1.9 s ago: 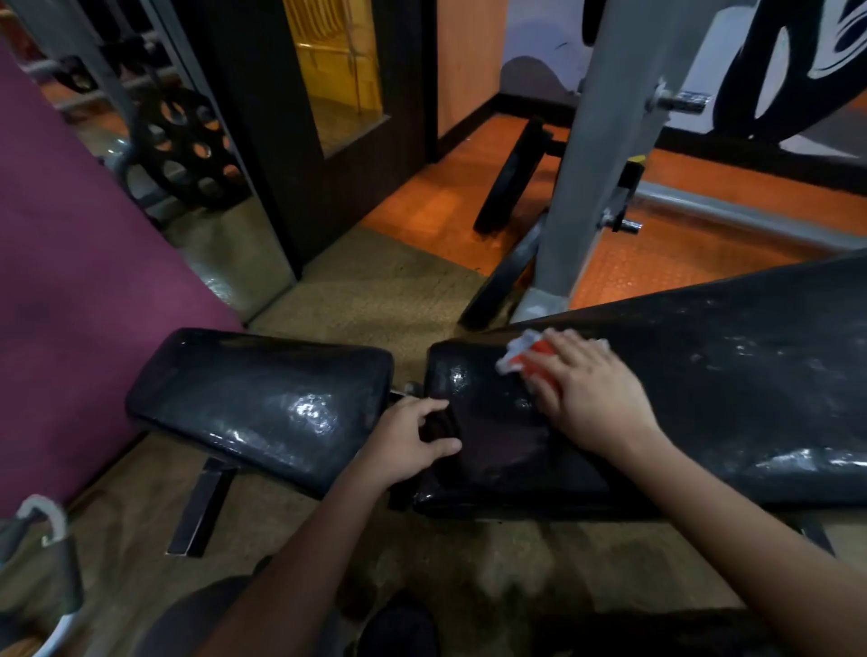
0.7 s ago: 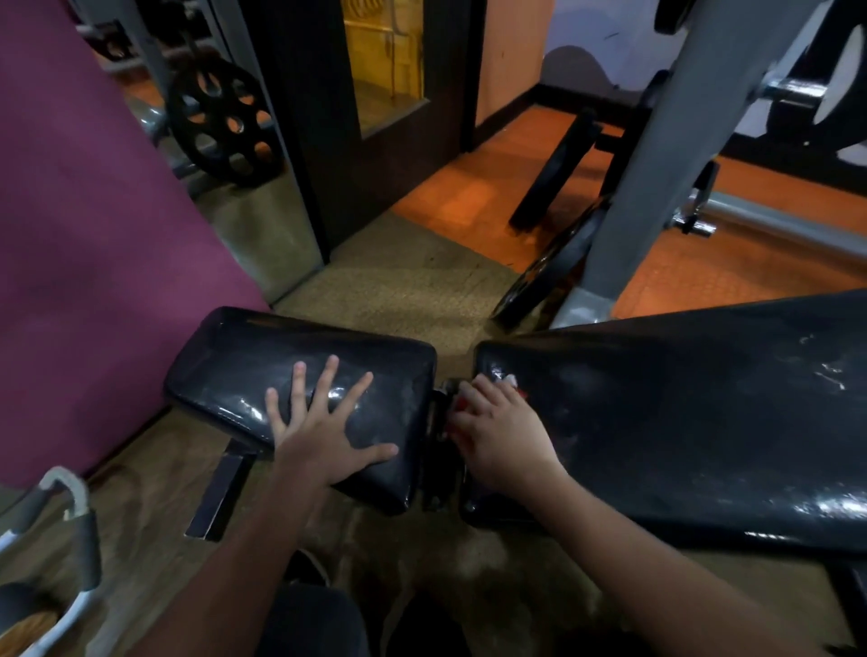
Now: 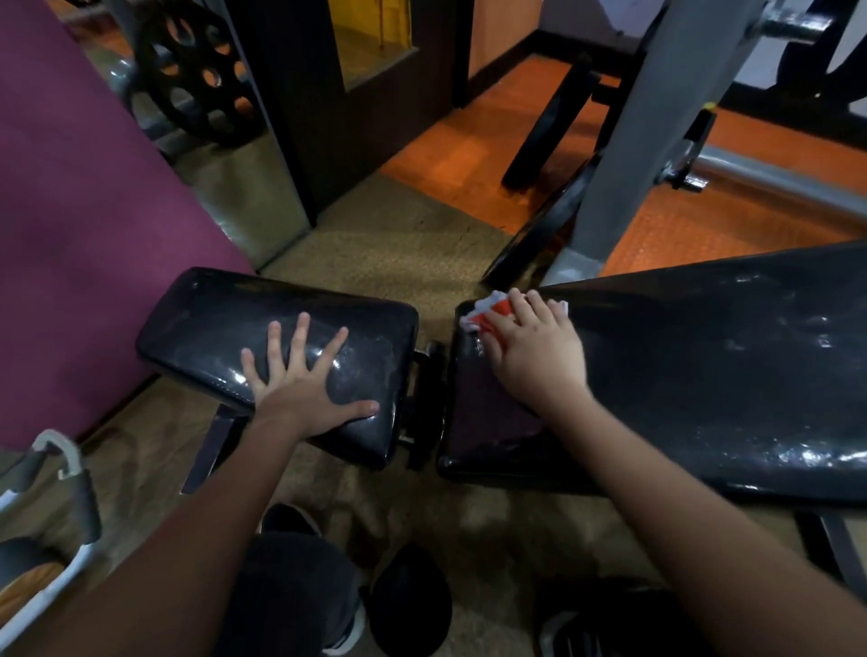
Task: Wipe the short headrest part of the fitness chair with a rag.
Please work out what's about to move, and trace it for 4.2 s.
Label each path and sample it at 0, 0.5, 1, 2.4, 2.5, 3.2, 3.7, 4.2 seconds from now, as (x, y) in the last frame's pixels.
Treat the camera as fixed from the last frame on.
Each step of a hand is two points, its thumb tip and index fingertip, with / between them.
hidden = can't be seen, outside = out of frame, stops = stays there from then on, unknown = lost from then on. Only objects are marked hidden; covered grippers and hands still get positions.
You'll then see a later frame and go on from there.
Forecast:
red and white rag: (504, 313) (513, 309) (498, 294) (322, 327) (288, 339) (312, 310) (312, 295) (286, 283)
left hand: (383, 405)/(342, 326) (384, 404)/(344, 327) (384, 400)/(344, 325) (280, 361)/(240, 309) (249, 363)/(236, 319) (248, 324)/(244, 297) (203, 324)/(221, 300) (183, 322)/(200, 303)
right hand: (490, 331)/(494, 311) (493, 332)/(499, 311) (480, 310)/(487, 299) (305, 342)/(302, 315) (268, 369)/(264, 335) (304, 315)/(308, 289) (295, 293)/(304, 279) (269, 273)/(281, 284)

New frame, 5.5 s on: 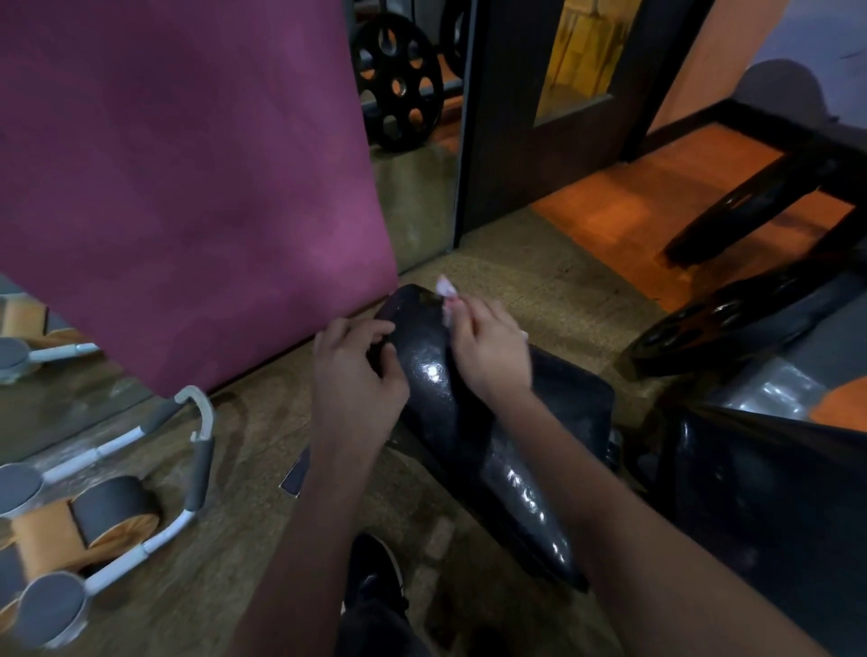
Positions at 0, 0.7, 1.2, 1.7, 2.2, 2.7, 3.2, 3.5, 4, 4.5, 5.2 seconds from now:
red and white rag: (458, 305) (455, 346) (520, 356) (520, 400) (441, 355) (500, 365) (459, 342) (525, 379) (521, 367) (486, 376) (494, 351)
left hand: (384, 348)/(390, 327) (511, 388)/(473, 332) (544, 394)/(535, 362) (523, 440)/(526, 399) (454, 400)/(459, 357) (507, 408)/(507, 369) (463, 382)/(465, 343) (531, 421)/(533, 390) (531, 409)/(531, 378) (487, 425)/(491, 385) (514, 390)/(508, 360)
right hand: (460, 302)/(457, 294) (500, 445)/(551, 358) (548, 464)/(582, 396) (590, 450)/(587, 396) (674, 508)/(676, 461) (590, 468)/(609, 411) (615, 540)/(624, 424) (616, 525)/(625, 422) (611, 524)/(615, 423) (607, 525)/(612, 424) (569, 474)/(599, 390)

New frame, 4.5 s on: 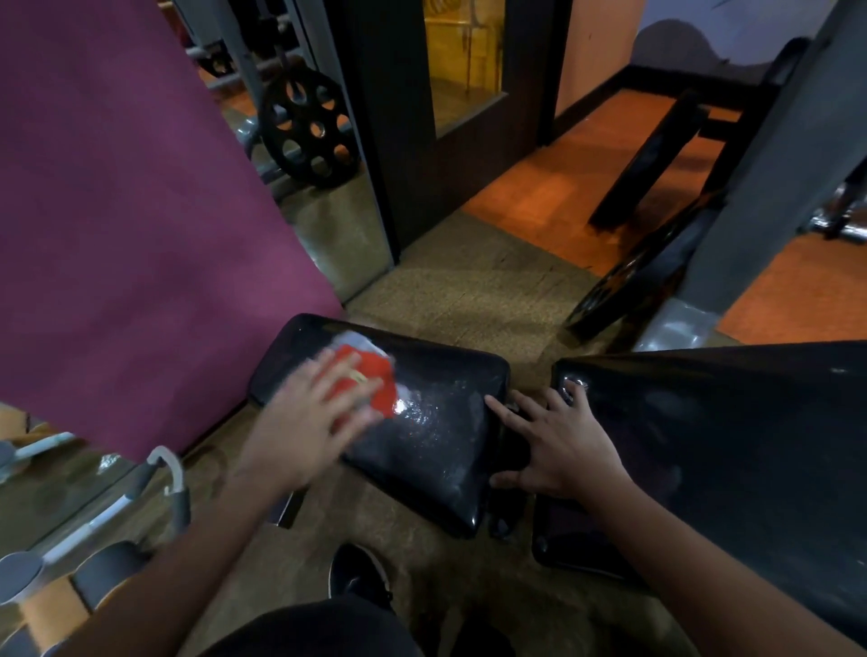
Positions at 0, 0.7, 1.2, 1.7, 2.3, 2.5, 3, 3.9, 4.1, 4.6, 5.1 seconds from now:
red and white rag: (364, 375) (372, 353) (443, 370) (508, 456) (527, 414) (599, 419) (774, 436) (742, 401) (819, 360) outside (721, 351)
left hand: (369, 416)/(375, 382) (392, 381)/(390, 357) (459, 393)/(454, 366) (504, 501)/(509, 477) (512, 426)/(518, 384) (582, 420)/(584, 392) (785, 473)/(760, 409) (777, 436)/(740, 383) outside/(839, 345) outside (787, 347)/(740, 329)
right hand: (487, 476)/(489, 390) (446, 440)/(475, 364) (502, 421)/(505, 374) (574, 432)/(568, 392) (570, 434)/(567, 399) (640, 435)/(631, 397) outside outside outside outside outside

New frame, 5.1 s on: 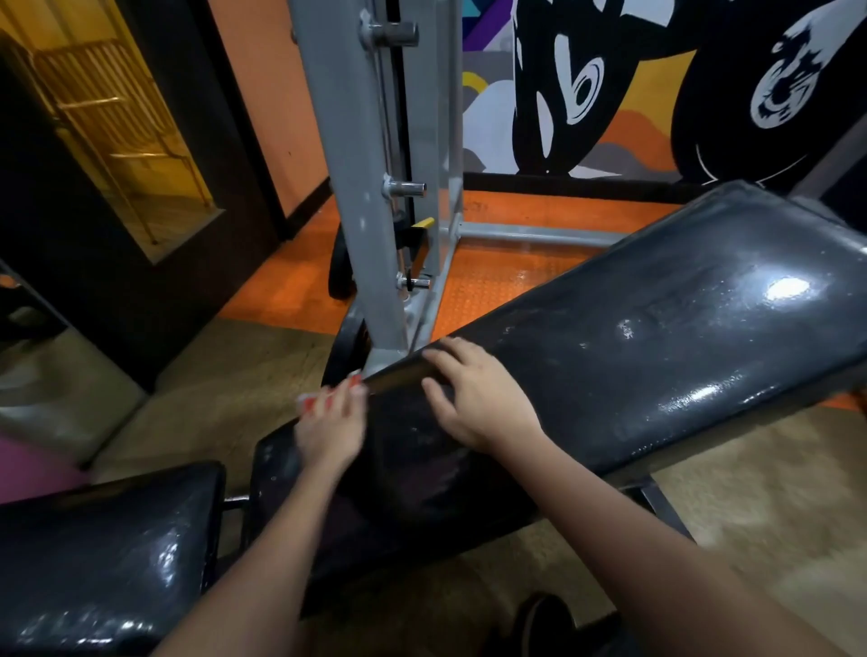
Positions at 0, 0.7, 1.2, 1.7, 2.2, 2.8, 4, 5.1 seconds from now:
red and white rag: (331, 397) (384, 364) (304, 411) hidden hidden (404, 361) (272, 451) (347, 418)
left hand: (354, 382)/(348, 374) (387, 364)/(392, 359) (317, 411)/(316, 399) (472, 333)/(478, 349) (453, 321)/(453, 337) (394, 357)/(396, 374) (296, 463)/(291, 450) (369, 444)/(362, 412)
right hand: (428, 381)/(429, 355) (419, 399)/(418, 363) (347, 415)/(352, 383) (460, 321)/(451, 314) (522, 312)/(511, 302) (486, 308)/(477, 312) (489, 351)/(485, 335) (408, 375)/(417, 360)

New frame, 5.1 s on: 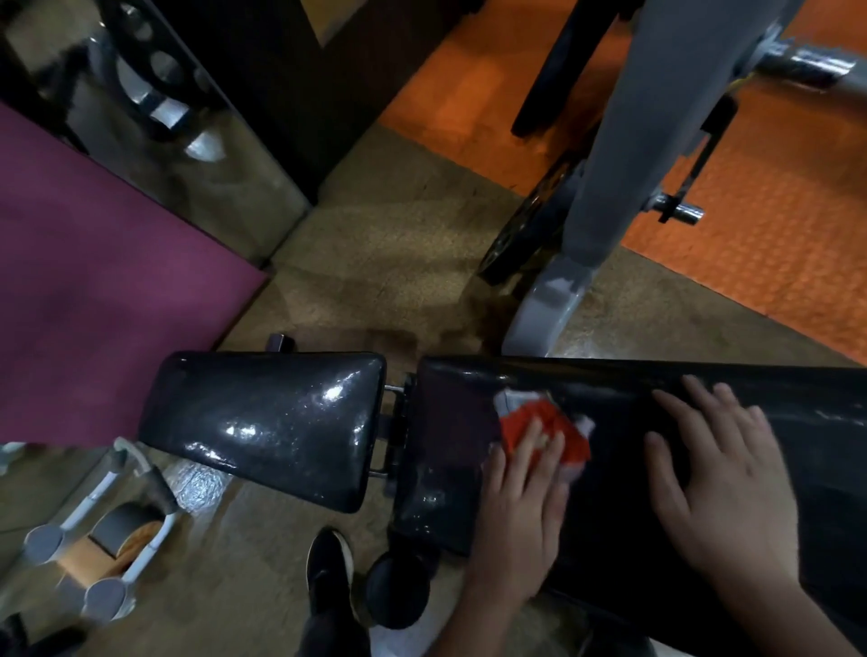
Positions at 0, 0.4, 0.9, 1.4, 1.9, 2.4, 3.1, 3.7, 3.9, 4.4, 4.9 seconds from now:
red and white rag: (542, 431) (447, 408) (335, 386) (309, 429) (263, 379) (280, 376) (262, 397) (258, 428) (260, 440) (288, 513) (370, 593)
left hand: (562, 482)/(562, 433) (470, 447)/(473, 409) (342, 414)/(342, 388) (294, 464)/(319, 442) (266, 408)/(271, 380) (278, 414)/(295, 385) (265, 421)/(283, 388) (249, 463)/(252, 417) (247, 449)/(262, 421) (285, 522)/(261, 503) (349, 581)/(347, 578)
right hand: (653, 439)/(662, 397) (475, 447)/(480, 402) (436, 430)/(434, 396) (339, 417)/(347, 386) (288, 414)/(300, 382) (289, 406)/(306, 386) (270, 407)/(277, 390) (242, 436)/(273, 421) (256, 429)/(275, 427) (281, 503)/(312, 489) (374, 583)/(389, 568)

